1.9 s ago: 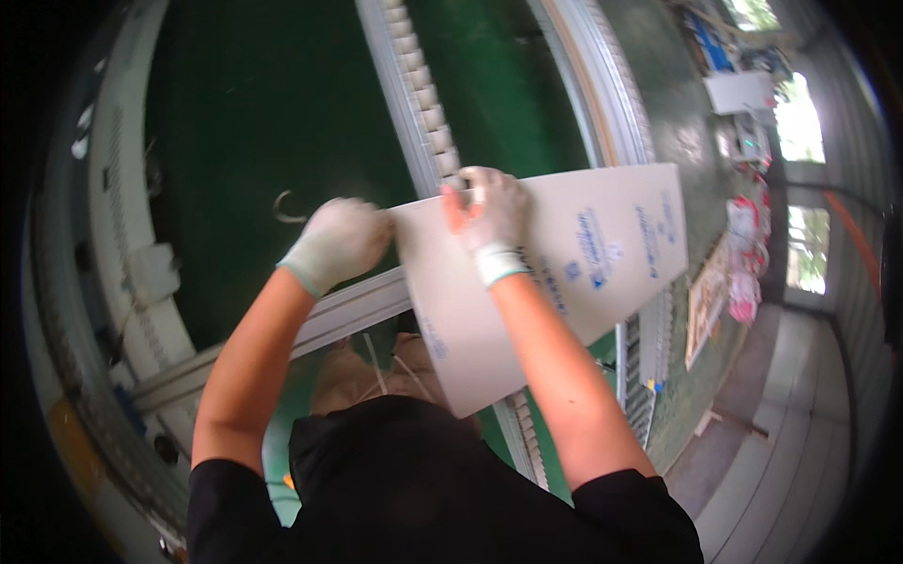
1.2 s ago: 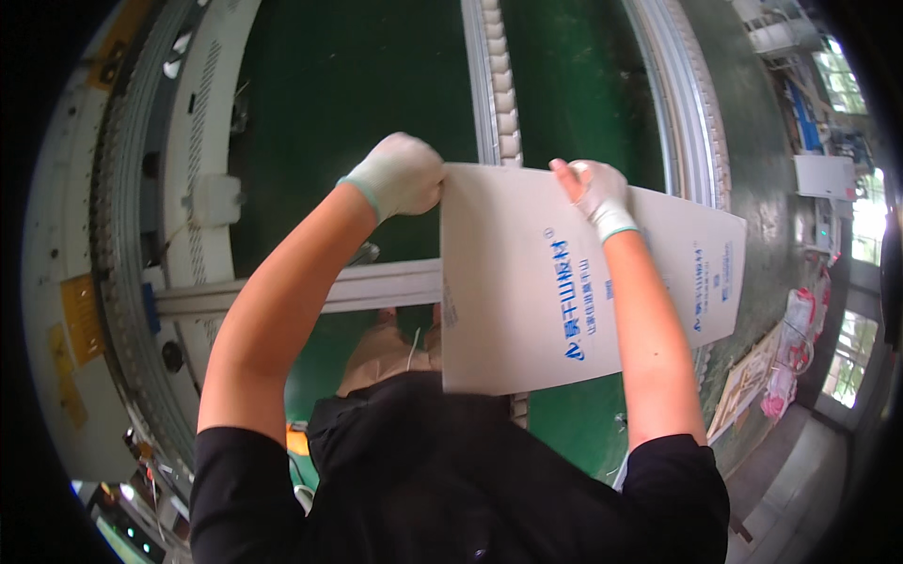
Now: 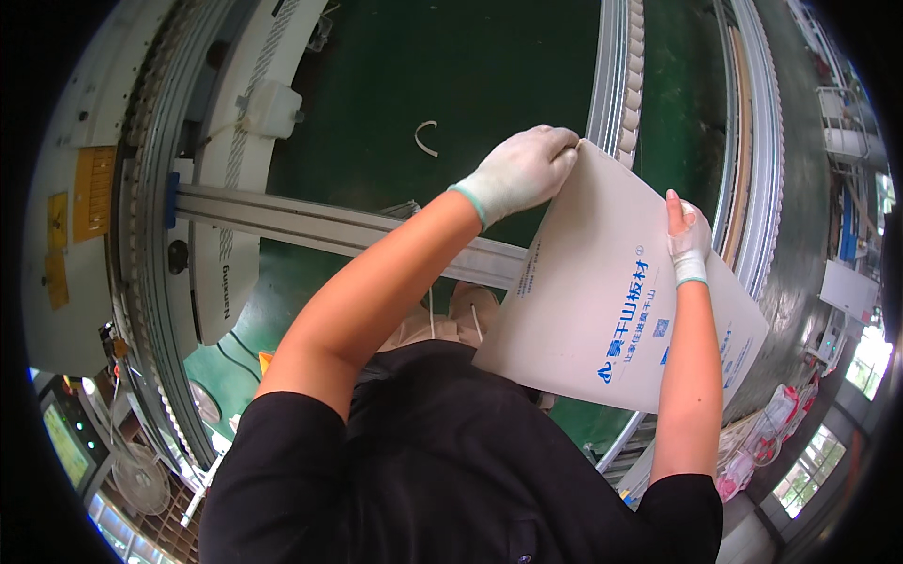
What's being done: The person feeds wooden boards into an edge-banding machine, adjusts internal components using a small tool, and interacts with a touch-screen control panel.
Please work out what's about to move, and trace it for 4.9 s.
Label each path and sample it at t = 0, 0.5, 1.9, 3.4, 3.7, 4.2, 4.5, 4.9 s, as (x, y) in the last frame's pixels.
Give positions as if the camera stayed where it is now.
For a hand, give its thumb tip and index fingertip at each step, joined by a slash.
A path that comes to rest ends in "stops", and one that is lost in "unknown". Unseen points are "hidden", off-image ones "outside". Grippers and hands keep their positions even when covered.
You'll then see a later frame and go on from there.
white wooden board with blue print: (628, 303) (626, 301) (660, 327) (544, 470) (509, 493) (354, 518) (370, 517) (358, 512)
left hand: (573, 154)/(571, 145) (586, 139)/(562, 165) (581, 159)/(564, 159) (611, 417)/(601, 415) (568, 465)/(555, 468) (433, 525)/(416, 513) (442, 528)/(424, 515) (416, 529)/(408, 523)
right hand: (670, 191)/(670, 215) (672, 191)/(671, 210) (569, 376)/(603, 374) (414, 479)/(418, 468) (378, 475)/(380, 464) (240, 419)/(252, 412) (284, 403)/(300, 395) (334, 391)/(329, 373)

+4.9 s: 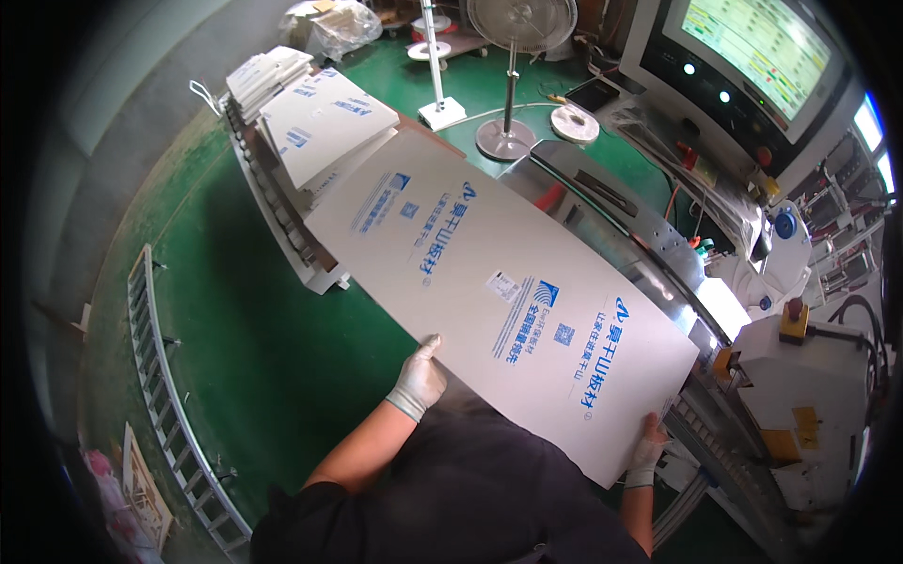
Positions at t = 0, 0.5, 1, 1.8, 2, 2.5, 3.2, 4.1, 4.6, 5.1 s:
white wooden board with blue print: (505, 299) (526, 287) (563, 299) (610, 376) (623, 388) (627, 387) (597, 367) (520, 298) (508, 322) (512, 457)
left hand: (437, 337)/(446, 331) (449, 319)/(463, 322) (540, 322)/(536, 319) (676, 365)/(699, 333) (675, 358)/(698, 331) (673, 361)/(697, 334) (673, 377)/(694, 345) (432, 136)/(415, 142) (394, 153)/(391, 163) (354, 188)/(369, 197)
right hand: (654, 413)/(648, 404) (634, 446)/(625, 447) (627, 448)/(614, 453) (617, 488)/(611, 487) (612, 485)/(607, 486) (612, 483)/(597, 491) (620, 492)/(618, 484) (598, 472)/(589, 445) (585, 488)/(576, 461) (552, 548)/(571, 516)

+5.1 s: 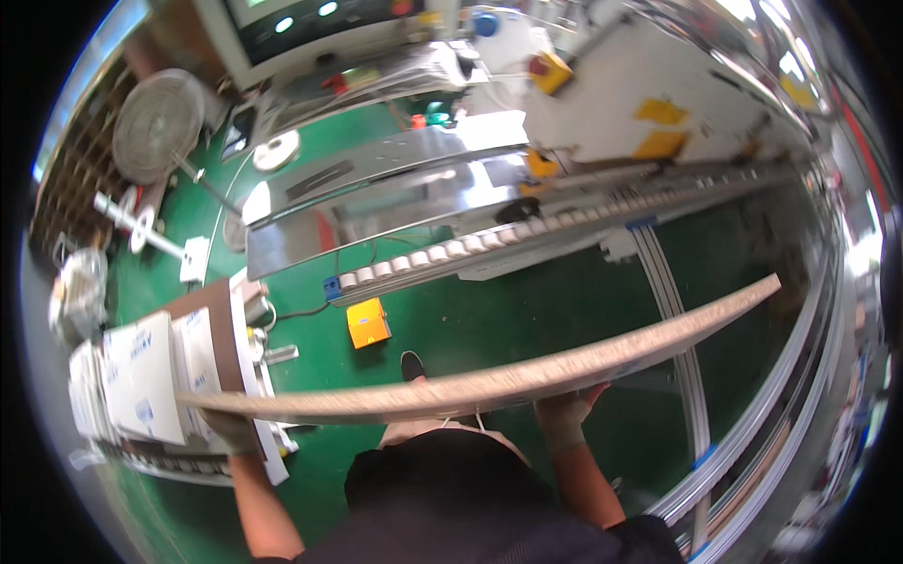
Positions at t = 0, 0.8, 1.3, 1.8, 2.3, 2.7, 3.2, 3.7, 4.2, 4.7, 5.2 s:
white wooden board with blue print: (494, 391) (686, 405) (478, 475) (477, 531) (478, 519) (481, 507) (470, 503) (482, 493) (529, 449) (578, 418) (568, 381)
white edge-banding strip: hidden hidden (492, 501) hidden hidden hidden hidden hidden (528, 558) outside outside
left hand: (196, 394)/(210, 385) (551, 440)/(558, 419) (386, 430)/(387, 417) (363, 468)/(374, 475) (363, 465)/(368, 472) (361, 456)/(365, 464) (335, 449)/(348, 454) (321, 433)/(339, 435) (393, 447)/(400, 442) (524, 443)/(529, 417) (531, 405)/(530, 392)
right hand: (613, 385)/(589, 357) (725, 456)/(720, 414) (614, 495)/(597, 480) (567, 541)/(569, 511) (564, 539)/(568, 502) (571, 530)/(577, 494) (556, 562)/(556, 517) outside/(589, 535) (654, 467)/(638, 430) (682, 405)/(666, 386) (667, 380)/(651, 363)

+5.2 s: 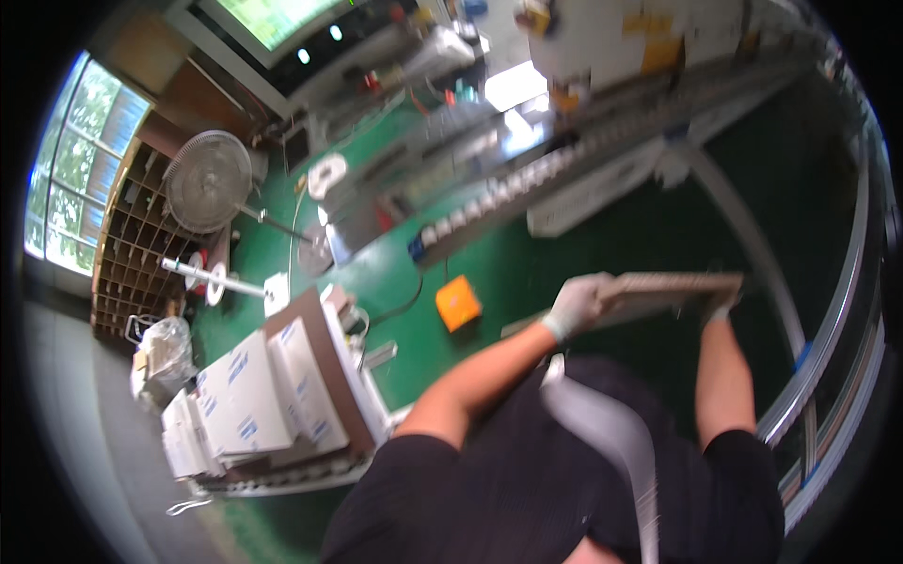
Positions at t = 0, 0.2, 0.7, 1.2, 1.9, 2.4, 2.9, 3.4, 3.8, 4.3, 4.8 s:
white wooden board with blue print: (649, 296) (639, 312) (598, 314) (588, 303) (517, 170) (543, 253) (541, 267) (540, 294) stops
left hand: (618, 314)/(615, 303) (595, 319)/(589, 308) (495, 309)/(499, 303) (429, 298)/(442, 291) (413, 293)/(459, 247) (432, 300)/(484, 273) (429, 287)/(474, 279) (450, 296)/(479, 309) (416, 243)/(416, 245) (428, 225)/(424, 193) (421, 221)/(421, 191)
right hand: (742, 280)/(724, 269) (724, 291)/(709, 282) (738, 284)/(708, 273) (759, 287)/(732, 258) (587, 177)/(602, 130) (586, 160)/(611, 163) (597, 220)/(631, 237) (655, 326)/(670, 350) (668, 313)/(676, 343) (678, 324)/(685, 343) (696, 481)/(687, 475)

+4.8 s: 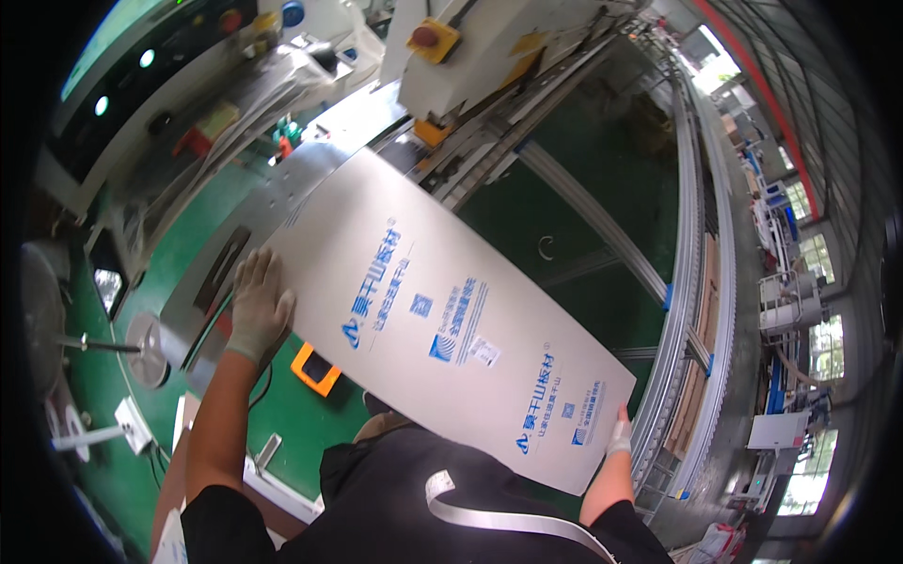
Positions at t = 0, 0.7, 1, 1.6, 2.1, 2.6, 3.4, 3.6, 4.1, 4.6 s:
white wooden board with blue print: (444, 324) (439, 319) (429, 311) (426, 303) (438, 315) (518, 302) (540, 228) stops
white edge-banding strip: (515, 522) (515, 522) (515, 522) (515, 522) (515, 522) (515, 522) (515, 522) (515, 522) (541, 386) hidden
left hand: (286, 293)/(273, 255) (289, 292)/(271, 254) (290, 295)/(276, 255) (291, 298)/(279, 258) (292, 290)/(278, 253) (273, 301)/(252, 270) (273, 294)/(254, 273) (271, 294)/(253, 274) (269, 291)/(251, 270) (268, 287)/(249, 269)
right hand: (624, 404)/(609, 404) (626, 443)/(607, 446) (631, 443)/(614, 449) (622, 450)/(607, 456) (617, 442)/(605, 447) (623, 410)/(613, 416) (554, 365)/(533, 358) (519, 512)/(461, 480) (545, 420)/(553, 398) (842, 431)/(844, 410)

